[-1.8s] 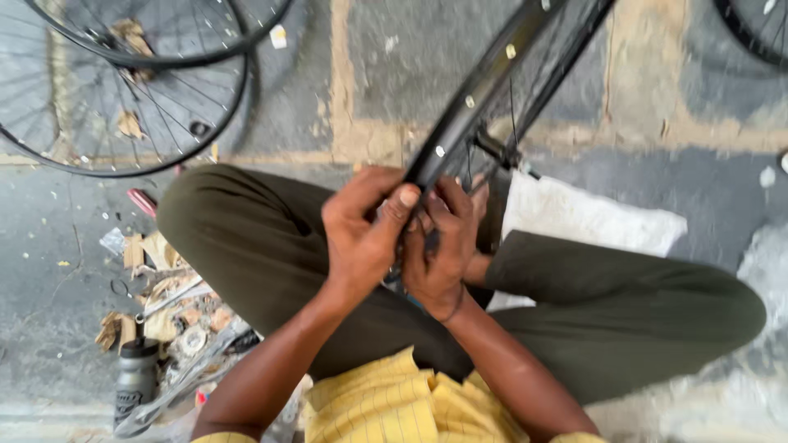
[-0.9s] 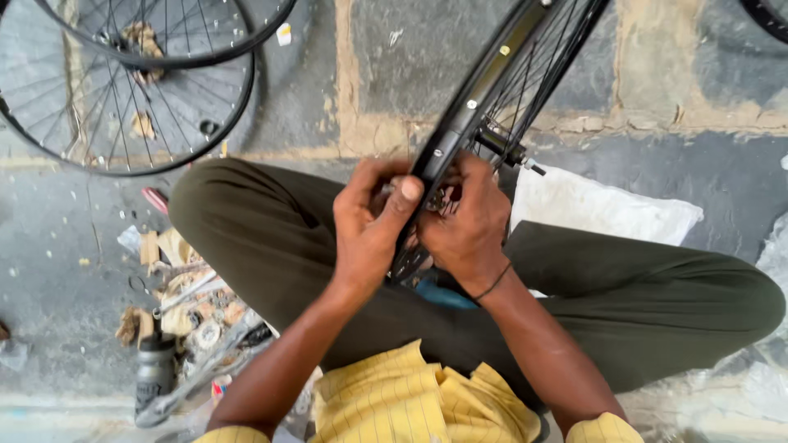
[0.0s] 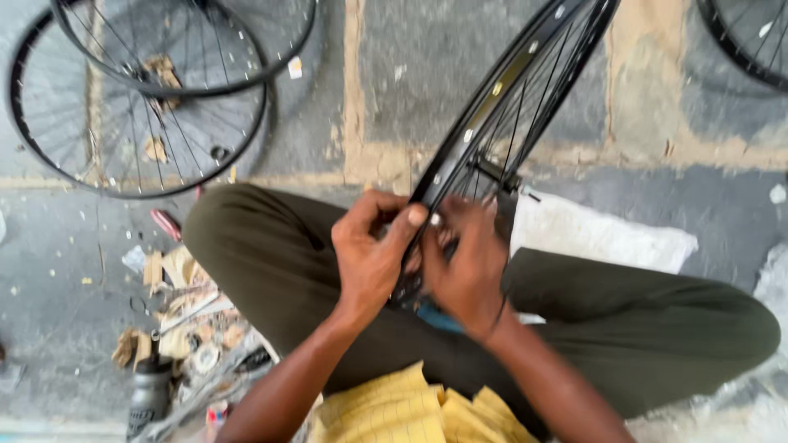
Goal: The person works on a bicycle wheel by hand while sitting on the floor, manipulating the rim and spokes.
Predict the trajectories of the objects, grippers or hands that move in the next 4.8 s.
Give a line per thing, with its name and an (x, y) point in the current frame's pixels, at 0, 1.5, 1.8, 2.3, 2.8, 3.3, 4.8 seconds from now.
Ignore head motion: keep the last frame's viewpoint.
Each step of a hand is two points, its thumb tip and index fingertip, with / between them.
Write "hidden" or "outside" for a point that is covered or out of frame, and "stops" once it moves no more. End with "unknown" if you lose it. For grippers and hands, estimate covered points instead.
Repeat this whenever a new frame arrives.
small metal spoke wrench: (436, 220) (418, 205) (415, 206) hidden hidden hidden (442, 220)
left hand: (420, 207)/(413, 209) (394, 209)/(387, 193) (394, 206)/(389, 196) (388, 198)/(389, 187) (400, 197)/(397, 194) (383, 180)/(400, 190) (423, 210)/(424, 208)
right hand: (430, 222)/(451, 202) (413, 206)/(423, 184) (402, 208)/(418, 185) (398, 221)/(418, 182) (414, 205)/(430, 191) (418, 217)/(431, 196) (428, 240)/(440, 238)

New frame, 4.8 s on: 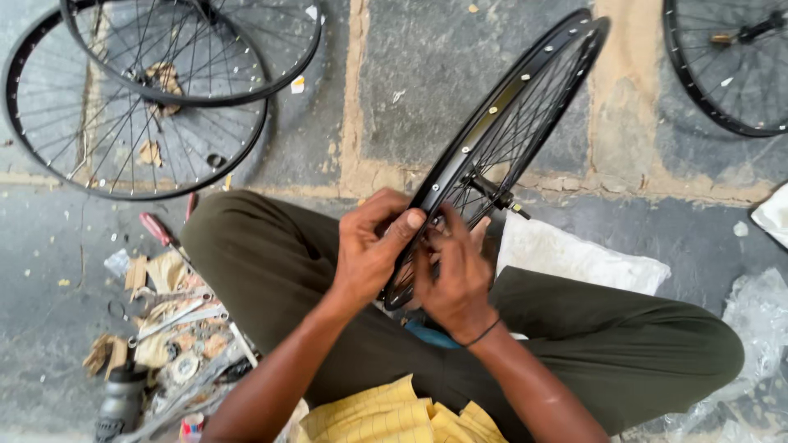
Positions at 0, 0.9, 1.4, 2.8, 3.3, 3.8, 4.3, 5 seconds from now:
small metal spoke wrench: (437, 224) hidden hidden (463, 216) (422, 226) (421, 223) hidden hidden
left hand: (422, 212)/(421, 211) (395, 230)/(386, 231) (408, 235)/(408, 228) (421, 189)/(412, 209) (402, 215)/(396, 231) (400, 222)/(404, 227) (412, 225)/(412, 216) (416, 214)/(417, 213)
right hand: (423, 244)/(435, 240) (414, 258)/(410, 218) (429, 254)/(422, 233) (460, 231)/(470, 215) (435, 246)/(430, 213) (417, 238)/(431, 223) (429, 227)/(440, 212) (429, 230)/(447, 209)

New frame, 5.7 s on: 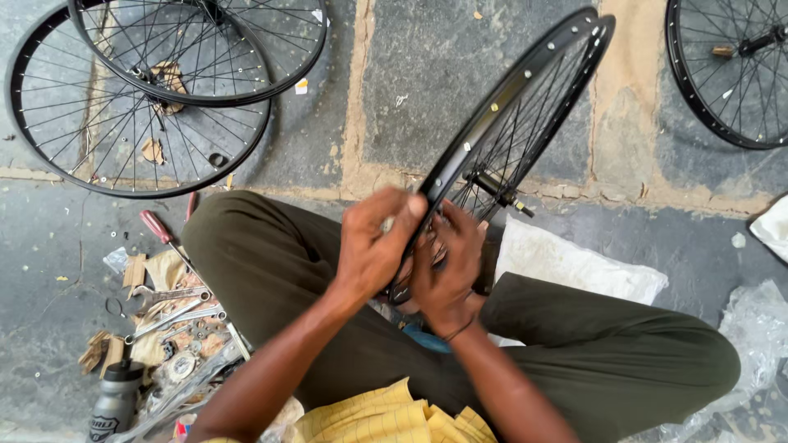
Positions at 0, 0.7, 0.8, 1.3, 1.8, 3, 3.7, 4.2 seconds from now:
black spoked bicycle wheel: (496, 161) (487, 166) (489, 162) (483, 164) (484, 169) (477, 158) (484, 190) (477, 200)
small metal spoke wrench: hidden (426, 212) (434, 215) (422, 219) hidden (448, 190) hidden hidden
left hand: (418, 202)/(419, 209) (405, 205)/(394, 205) (412, 210)/(405, 198) (401, 201)/(391, 202) (411, 217)/(414, 203) (415, 157)/(391, 194) (438, 203)/(428, 208) (432, 206)/(430, 208)
right hand: (422, 231)/(437, 214) (435, 220)/(428, 204) (419, 222)/(425, 191) (409, 231)/(406, 195) (411, 224)/(433, 206) (443, 207)/(460, 194) (440, 231)/(433, 186) (438, 237)/(448, 217)

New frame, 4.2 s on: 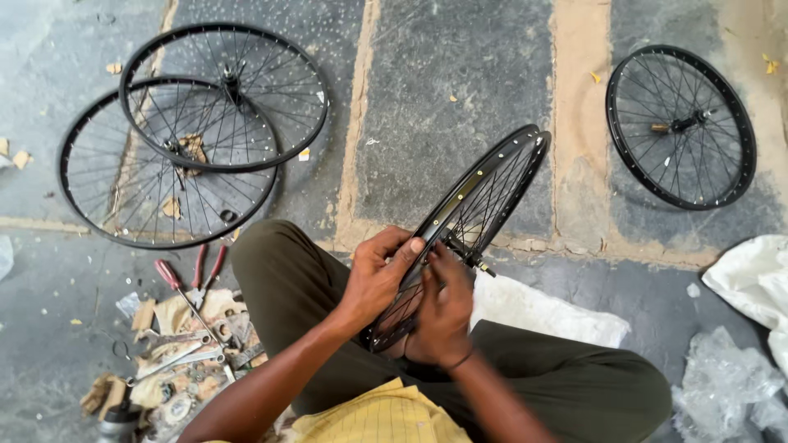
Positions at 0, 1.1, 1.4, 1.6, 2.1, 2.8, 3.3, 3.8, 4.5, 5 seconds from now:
small metal spoke wrench: hidden (439, 242) (452, 230) (432, 256) hidden hidden (420, 266) (445, 250) (412, 257) (415, 276)
left hand: (421, 241)/(420, 245) (427, 227)/(419, 229) (430, 212)/(408, 240) (413, 246)/(399, 260) (407, 258)/(397, 255) (403, 259)/(403, 248) (399, 254)/(391, 250) (416, 232)/(401, 258) (394, 250)/(390, 262) (326, 285)/(313, 270)
right hand: (427, 270)/(435, 253) (433, 241)/(441, 233) (450, 240)/(459, 229) (428, 263)/(432, 241) (413, 268)/(424, 252) (405, 289)/(413, 271) (406, 252)/(418, 245) (438, 261)/(452, 247) (414, 265)/(414, 251) (406, 276)/(418, 265)

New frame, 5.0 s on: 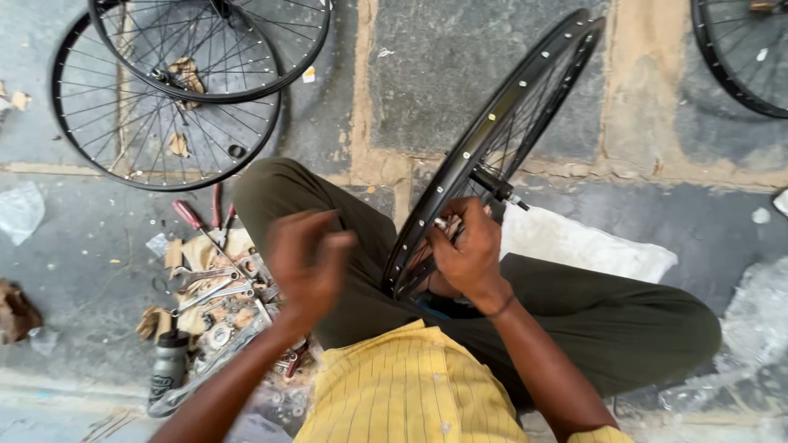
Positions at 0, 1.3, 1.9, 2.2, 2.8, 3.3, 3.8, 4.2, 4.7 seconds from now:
black spoked bicycle wheel: (490, 160) (477, 167) (469, 168) (468, 174) (467, 169) (473, 174) (490, 173) (480, 161) (478, 159)
small metal spoke wrench: (441, 223) (430, 225) (420, 231) (422, 237) (408, 251) hidden hidden hidden (438, 233)
left hand: (341, 237)/(326, 222) (265, 300)/(260, 298) (279, 292)/(274, 291) (283, 287)/(278, 285) (306, 290)/(300, 288) (401, 274)/(359, 232) (436, 256)/(419, 223) (425, 241)/(406, 210) (425, 240)/(406, 213)
right hand: (431, 223)/(445, 210) (444, 227)/(433, 217) (432, 234)/(423, 224) (424, 234)/(420, 225) (414, 270)/(411, 233) (412, 239)/(415, 218) (423, 252)/(446, 232) (423, 236)/(440, 223) (428, 229)/(441, 215)

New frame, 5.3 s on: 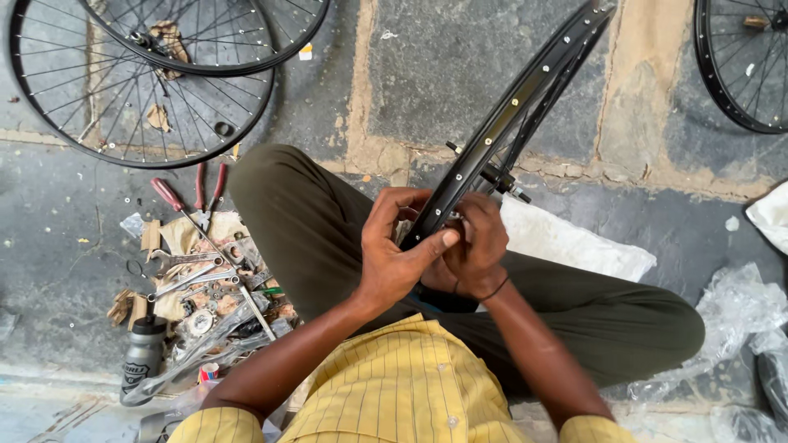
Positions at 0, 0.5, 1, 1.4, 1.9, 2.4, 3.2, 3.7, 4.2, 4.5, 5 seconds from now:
small metal spoke wrench: (454, 218) (478, 188) (452, 193) (447, 183) hidden hidden hidden hidden hidden (475, 196) (473, 204)
left hand: (453, 235)/(429, 197) (459, 208)/(443, 167) (454, 216)/(440, 178) (443, 219)/(432, 191) (433, 223)/(420, 191) (428, 212)/(409, 185) (450, 225)/(442, 182) (459, 218)/(437, 171) (453, 221)/(446, 189) (460, 222)/(427, 177) (463, 225)/(442, 191)
right hand: (449, 213)/(462, 202) (473, 206)/(493, 183) (449, 195)/(453, 177) (445, 195)/(457, 174) (430, 200)/(437, 177) (426, 211)/(432, 192) (431, 209)/(455, 183) (441, 217)/(456, 211) (448, 206)/(461, 183) (441, 202)/(469, 201) (455, 210)/(443, 179)

